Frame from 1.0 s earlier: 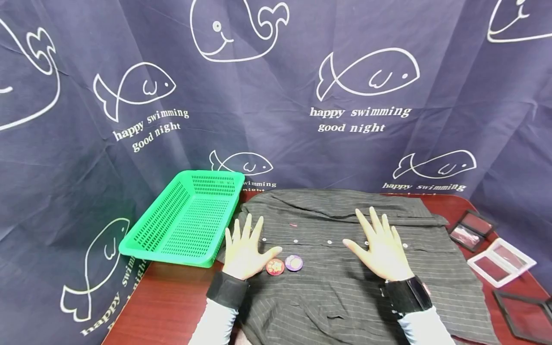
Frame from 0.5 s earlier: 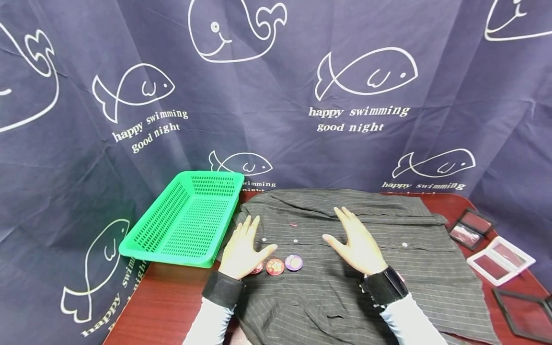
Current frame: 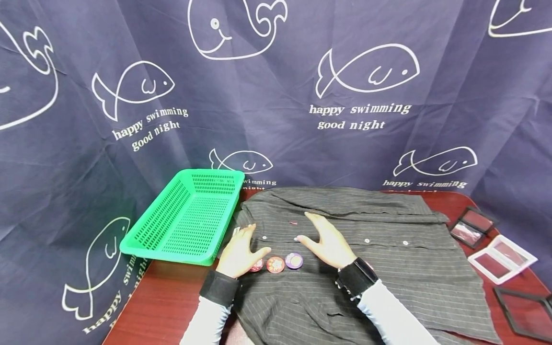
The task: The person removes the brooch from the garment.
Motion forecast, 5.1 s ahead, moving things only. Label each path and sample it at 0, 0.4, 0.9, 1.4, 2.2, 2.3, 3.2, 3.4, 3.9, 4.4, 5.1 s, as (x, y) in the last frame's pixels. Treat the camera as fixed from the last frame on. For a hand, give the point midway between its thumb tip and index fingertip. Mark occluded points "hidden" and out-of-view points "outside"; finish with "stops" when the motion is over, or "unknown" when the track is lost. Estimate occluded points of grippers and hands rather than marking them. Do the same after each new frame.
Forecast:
left hand: (267, 238) (263, 248) (259, 260) (259, 266) (256, 266) (256, 266) (255, 263) (254, 262) (254, 263) (255, 262) (258, 268)
right hand: (307, 226) (288, 235) (275, 250) (271, 259) (268, 263) (267, 264) (268, 263) (268, 262) (263, 263) (264, 264) (265, 268)

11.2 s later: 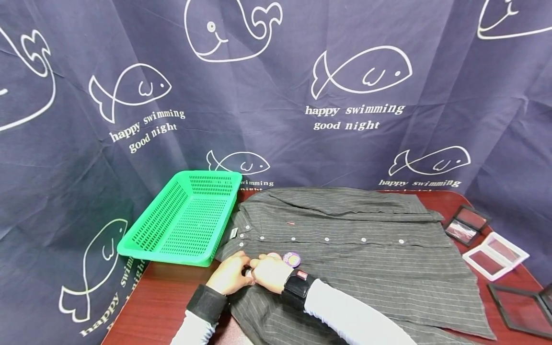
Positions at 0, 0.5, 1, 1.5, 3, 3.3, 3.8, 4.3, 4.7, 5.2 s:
left hand: (257, 277) (256, 277) (258, 276) (258, 277) (257, 272) (255, 271) (251, 271) (252, 270) stops
right hand: (262, 279) (260, 279) (260, 279) (259, 276) (265, 278) (264, 275) (262, 270) (262, 267) stops

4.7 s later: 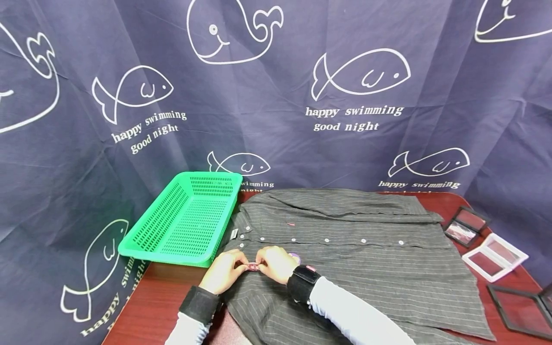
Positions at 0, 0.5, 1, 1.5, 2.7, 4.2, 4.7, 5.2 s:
round red-and-pink patterned brooch: (253, 266) (254, 266) (254, 265) (255, 269) (269, 257) (327, 227) stops
left hand: (253, 269) (253, 267) (259, 267) (258, 272) (257, 272) (257, 272) (258, 270) (267, 250)
right hand: (264, 267) (266, 265) (267, 265) (267, 269) (280, 260) (339, 230) (344, 229) (343, 227)

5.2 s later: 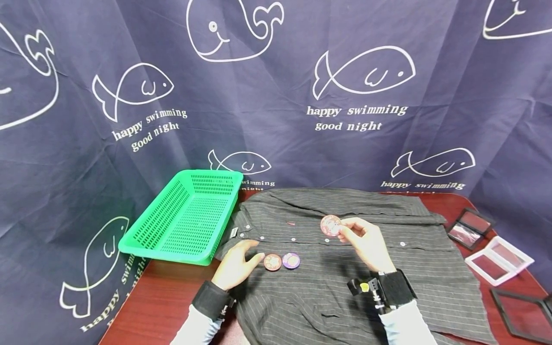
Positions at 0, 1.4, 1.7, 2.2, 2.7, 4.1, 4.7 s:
round red-and-pink patterned brooch: (330, 225) (319, 228) (314, 232) (310, 235) stops
left hand: (266, 250) (304, 232) (306, 235) (308, 239) stops
right hand: (344, 228) (332, 232) (328, 237) (323, 240) (321, 243) (321, 231) (315, 242)

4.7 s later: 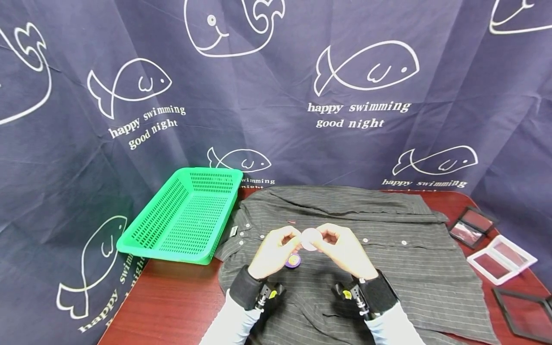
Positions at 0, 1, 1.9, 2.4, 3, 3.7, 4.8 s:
right hand: (317, 241) (315, 241) (315, 240) (315, 239) (316, 240) (315, 241) (329, 233)

